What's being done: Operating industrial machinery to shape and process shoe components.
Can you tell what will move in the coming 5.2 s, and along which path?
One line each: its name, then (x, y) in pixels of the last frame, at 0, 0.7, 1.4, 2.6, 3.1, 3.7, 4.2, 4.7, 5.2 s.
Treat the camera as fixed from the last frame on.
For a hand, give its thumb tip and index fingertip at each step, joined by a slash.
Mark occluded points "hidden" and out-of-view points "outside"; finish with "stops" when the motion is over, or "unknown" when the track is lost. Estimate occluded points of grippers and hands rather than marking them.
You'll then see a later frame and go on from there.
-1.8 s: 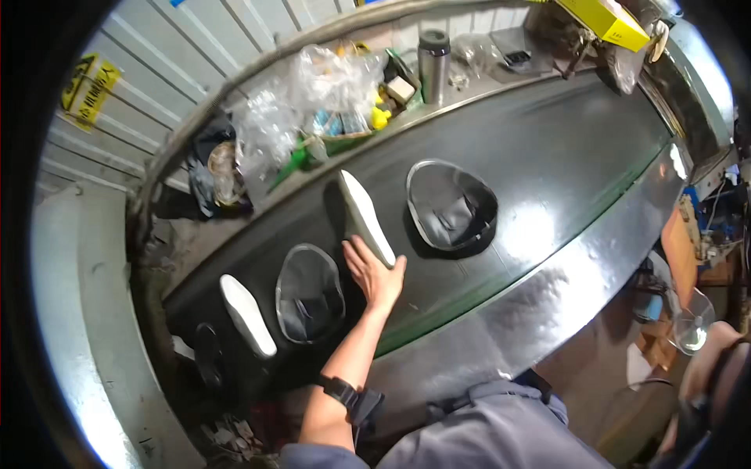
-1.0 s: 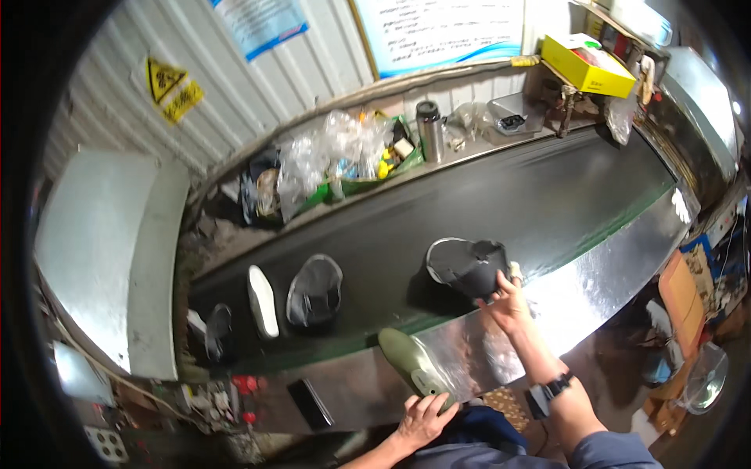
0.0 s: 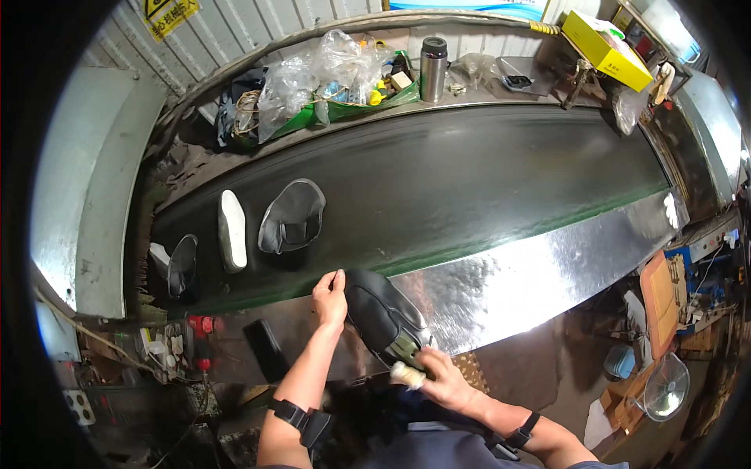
green shoe last with white insole: (405, 348) (448, 383) outside outside outside stops
black leather shoe upper: (383, 314) (412, 353) outside outside outside outside outside outside outside
left hand: (341, 272)/(341, 274) (384, 312)/(367, 313) outside unknown
right hand: (418, 387)/(413, 370) (452, 391)/(454, 344) outside outside outside outside outside (250, 441)/(240, 416) (269, 434)/(256, 408)

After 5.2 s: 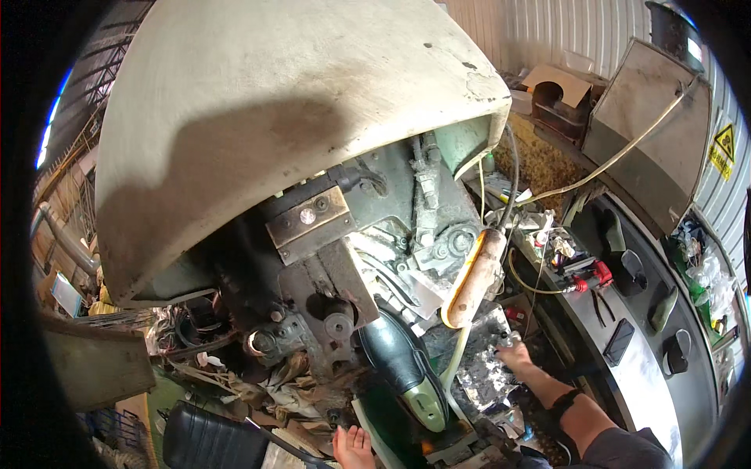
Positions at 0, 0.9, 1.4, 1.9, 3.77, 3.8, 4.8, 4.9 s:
green shoe last with white insole: (664, 312) (664, 312) (664, 312) (664, 312) (686, 380) (687, 384) (654, 439) (654, 439)
black leather shoe upper: (677, 352) (677, 352) (677, 352) (677, 352) (695, 414) (695, 413) (695, 400) (696, 403)
left hand: (340, 427)/(343, 426) (346, 436)/(347, 434) outside (343, 437)/(344, 428) (651, 397)/(659, 397) (647, 411)/(653, 413) (647, 388)/(638, 388) (649, 393)/(642, 383)
right hand: (499, 352)/(516, 331) (521, 371)/(531, 360) (508, 360)/(530, 340) (575, 371)/(589, 359) (642, 468)/(643, 460) (645, 466)/(645, 459) (616, 451)/(637, 444) (614, 454)/(635, 445)

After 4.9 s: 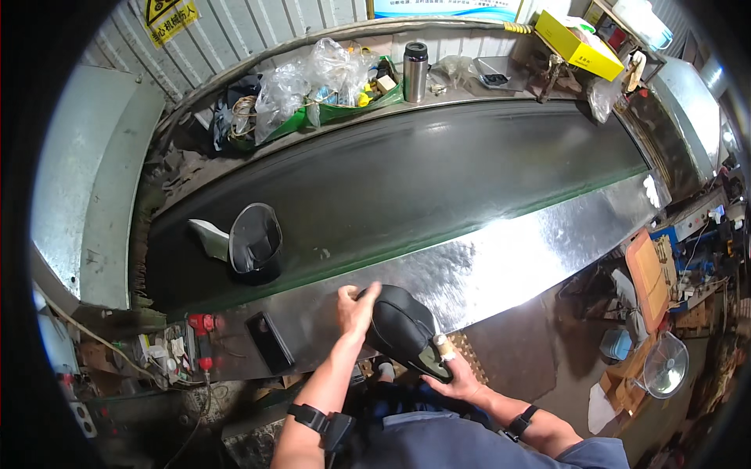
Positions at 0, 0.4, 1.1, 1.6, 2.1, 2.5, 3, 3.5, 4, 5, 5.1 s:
green shoe last with white insole: (431, 358) (429, 369) outside outside outside outside outside outside outside stops
black leather shoe upper: (402, 325) (385, 339) outside outside outside stops
left hand: (375, 288)/(356, 290) (363, 303)/(350, 305) outside outside outside outside outside outside outside outside outside
right hand: (426, 379)/(437, 341) (428, 389)/(432, 339) outside outside outside outside outside outside outside (249, 463)/(238, 438) outside/(236, 459)

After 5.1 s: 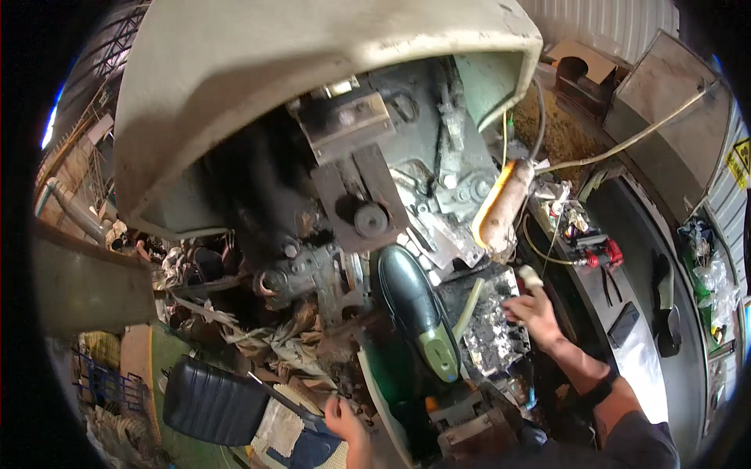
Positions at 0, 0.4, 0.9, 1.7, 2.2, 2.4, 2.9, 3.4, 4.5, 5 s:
green shoe last with white insole: hidden hidden hidden hidden hidden hidden (462, 464) (565, 451) hidden hidden
black leather shoe upper: hidden hidden hidden hidden hidden hidden (390, 422) (538, 399) hidden hidden
black leather shoe upper: (668, 331) (668, 331) (668, 331) (668, 331) (668, 331) (668, 331) (668, 331) (668, 331) (668, 331) (704, 371)
left hand: (348, 399)/(341, 395) (383, 313)/(403, 297) (380, 314)/(404, 296) (412, 364)/(406, 359) (440, 400)/(440, 387) (437, 428)/(433, 405) (361, 433)/(340, 402) (575, 407)/(573, 370) (611, 371)/(608, 360) (660, 343)/(665, 333)
right hand: (509, 305)/(519, 286) (448, 295)/(437, 285) (447, 301)/(431, 285) (477, 321)/(483, 314) (511, 332)/(518, 321) (514, 331)/(517, 316) (444, 464)/(450, 425) (536, 466)/(584, 416) outside (661, 411)/(656, 424)

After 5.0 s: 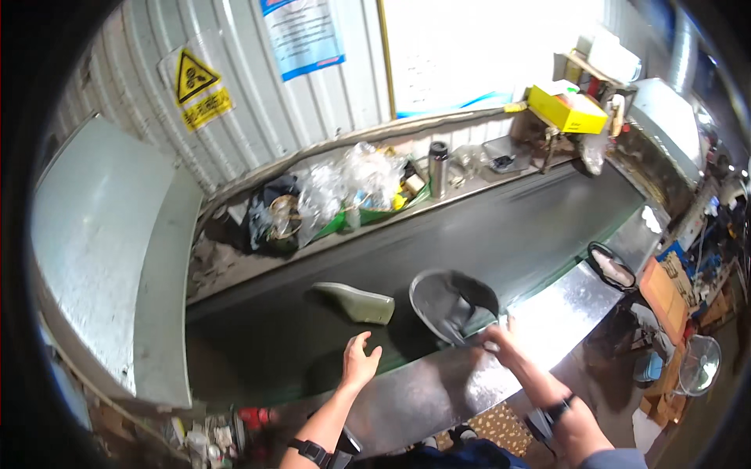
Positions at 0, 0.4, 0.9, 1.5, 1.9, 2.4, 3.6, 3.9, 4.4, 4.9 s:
green shoe last with white insole: (357, 304) (348, 287) (395, 339) (425, 374) (478, 421) (479, 422) outside hidden hidden hidden
black leather shoe upper: (453, 306) (513, 364) (512, 362) (495, 392) (451, 397) (453, 399) outside hidden hidden hidden
left hand: (384, 347)/(373, 331) (384, 309)/(369, 287) (393, 378)/(399, 356) (481, 373)/(467, 371) (416, 364)/(422, 366) (416, 366)/(412, 370) outside unknown
right hand: (488, 331)/(504, 318) (537, 396)/(541, 386) (545, 382)/(531, 378) (535, 394)/(528, 384) (490, 442)/(483, 438) (477, 437)/(484, 406) outside outside unknown

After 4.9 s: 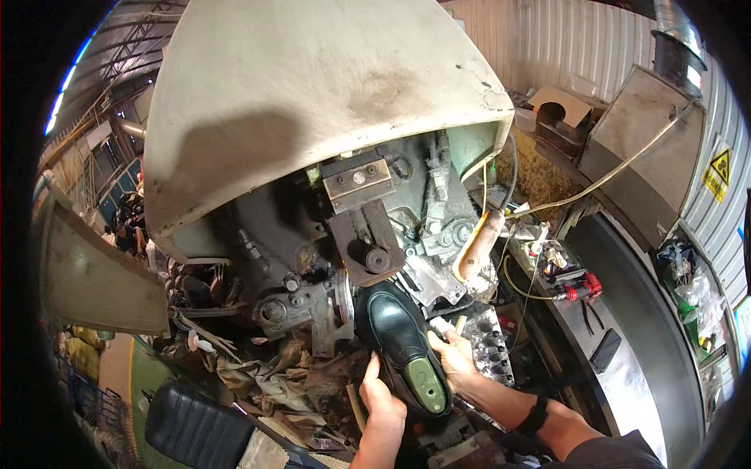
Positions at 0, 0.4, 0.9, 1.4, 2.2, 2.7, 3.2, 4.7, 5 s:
left hand: (373, 353)/(387, 345) (374, 354)/(388, 344) (373, 354)/(384, 346) (371, 351)/(390, 338) (331, 408)/(326, 409) (338, 428)/(341, 435) (320, 394)/(306, 386) (380, 375)/(387, 365) (402, 439)/(396, 426)
right hand: (428, 332)/(428, 324) (427, 333)/(427, 324) (425, 330)/(426, 317) (425, 329)/(423, 322) (499, 341)/(517, 323) (528, 344)/(539, 333) (458, 337)/(453, 333) (437, 341)/(419, 347) (488, 340)/(486, 340)

